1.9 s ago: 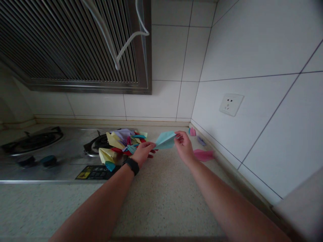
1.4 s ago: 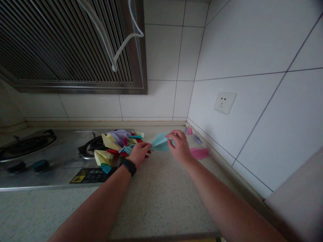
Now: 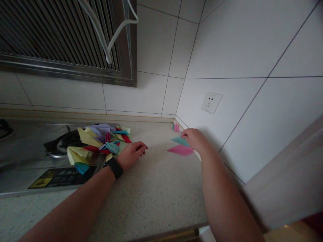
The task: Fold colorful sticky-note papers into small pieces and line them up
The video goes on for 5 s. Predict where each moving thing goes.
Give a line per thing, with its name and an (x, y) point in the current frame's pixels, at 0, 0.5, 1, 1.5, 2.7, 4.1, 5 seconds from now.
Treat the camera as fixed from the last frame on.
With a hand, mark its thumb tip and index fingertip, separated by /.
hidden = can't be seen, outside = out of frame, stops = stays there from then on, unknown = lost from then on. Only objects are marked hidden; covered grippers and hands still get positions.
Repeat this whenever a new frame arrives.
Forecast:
light blue paper airplane: (181, 141) (181, 143) (181, 146) (179, 147) (177, 145) (173, 149) (156, 142)
right hand: (184, 137)/(181, 138) (184, 139)/(182, 140) (183, 142)/(181, 144) (184, 143)/(180, 144) (182, 143)/(180, 143) (176, 146)/(174, 146) (160, 145)/(158, 143)

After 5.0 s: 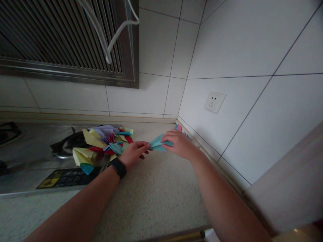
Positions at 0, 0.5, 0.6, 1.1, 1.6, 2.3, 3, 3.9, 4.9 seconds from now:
light blue paper airplane: (159, 143) (161, 133) (163, 133) (178, 138) (186, 148) (184, 153) (182, 153) (192, 153) (192, 153)
small light blue paper boat: (116, 149) (116, 149) (116, 149) (116, 149) (116, 149) (116, 149) (116, 149) (119, 148) (135, 148)
left hand: (151, 146)/(152, 148) (146, 141)/(146, 143) (147, 141)/(145, 142) (145, 141)/(146, 140) (148, 146)/(149, 146) (150, 148)/(151, 150) (150, 151)/(153, 152) (121, 153)/(124, 141) (139, 143)/(138, 142)
right hand: (163, 146)/(162, 144) (167, 139)/(165, 130) (166, 139)/(164, 132) (180, 138)/(179, 134) (192, 149)/(189, 143) (182, 150)/(179, 148) (185, 151)/(182, 151) (166, 148)/(165, 150) (162, 151)/(160, 152)

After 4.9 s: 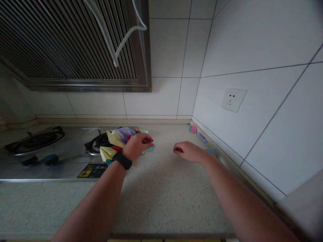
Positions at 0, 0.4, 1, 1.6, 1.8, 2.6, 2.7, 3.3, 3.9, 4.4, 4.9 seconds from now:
small light blue paper boat: (150, 148) (165, 152) (163, 144) (164, 145) (165, 146) (165, 148) (166, 149) (166, 152) (167, 156) (165, 145) (165, 144)
left hand: (153, 144)/(152, 143) (167, 148)/(165, 145) (166, 147)/(165, 148) (167, 148)/(165, 146) (168, 148)/(166, 147) (169, 151)/(167, 154) (169, 152)/(167, 155) (168, 154)/(166, 155) (169, 156)/(167, 159) (165, 148)/(165, 150) (163, 146)/(163, 143)
right hand: (176, 152)/(174, 153) (167, 157)/(165, 156) (168, 146)/(168, 147) (169, 143)/(169, 145) (169, 142)/(169, 146) (167, 146)/(171, 151) (167, 146)/(172, 152) (167, 147)/(171, 153) (167, 148)/(170, 154) (169, 143)/(171, 146) (170, 146)/(168, 145)

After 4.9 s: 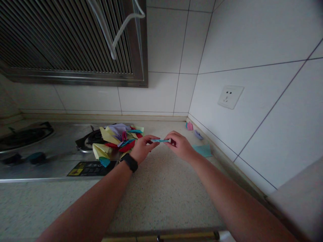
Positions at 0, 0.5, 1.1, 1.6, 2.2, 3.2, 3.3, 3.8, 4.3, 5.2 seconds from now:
small light blue paper boat: (161, 141) (160, 140) (159, 138) (160, 138) (160, 139) (158, 138) (158, 138) (160, 137) (180, 119) (180, 128)
left hand: (159, 143)/(159, 140) (160, 143)/(160, 141) (160, 142)/(159, 144) (159, 143)/(158, 142) (161, 145)/(159, 145) (157, 142)/(156, 142) (157, 142)/(156, 142) (161, 143)/(159, 143) (168, 153)/(169, 155) (168, 151)/(169, 155)
right hand: (167, 143)/(165, 141) (166, 143)/(166, 142) (166, 140)/(165, 143) (164, 144)/(165, 147) (163, 144)/(164, 145) (166, 145)/(166, 143) (165, 146)/(165, 143) (163, 146)/(164, 143) (180, 125)/(182, 125) (170, 139)/(178, 133)

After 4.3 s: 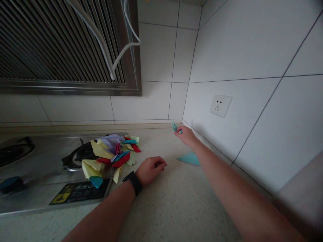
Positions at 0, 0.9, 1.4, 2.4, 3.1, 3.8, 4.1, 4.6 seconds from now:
small light blue paper boat: (175, 128) (175, 136) (178, 133) stops
left hand: (165, 164)/(166, 167) (165, 163)/(166, 166) (165, 163)/(166, 166) (164, 163)/(166, 166) (159, 168)/(161, 168) (130, 148)/(131, 149) (121, 150)/(118, 151) (118, 157)/(118, 154)
right hand: (175, 133)/(177, 133) (165, 147)/(173, 140) (170, 142)/(176, 137) (165, 144)/(165, 139) (155, 154)/(154, 158) (157, 152)/(157, 158) (157, 154)/(157, 159) (155, 157)/(158, 162)

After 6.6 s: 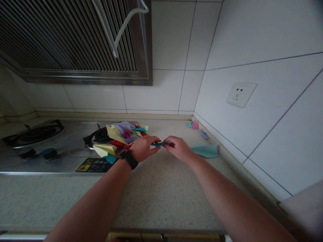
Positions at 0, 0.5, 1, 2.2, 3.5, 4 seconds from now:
small dark teal folded paper: (162, 144) (163, 152) (163, 155) (163, 152) stops
left hand: (159, 147)/(160, 143) (161, 150)/(161, 152) (161, 153)/(161, 152) (161, 152)/(162, 153) (159, 150)/(158, 150) (157, 151)/(157, 151)
right hand: (164, 145)/(163, 145) (165, 150)/(164, 150) (166, 154)/(165, 152) (167, 154)/(165, 154) (166, 150)/(165, 152) (167, 151)/(166, 152)

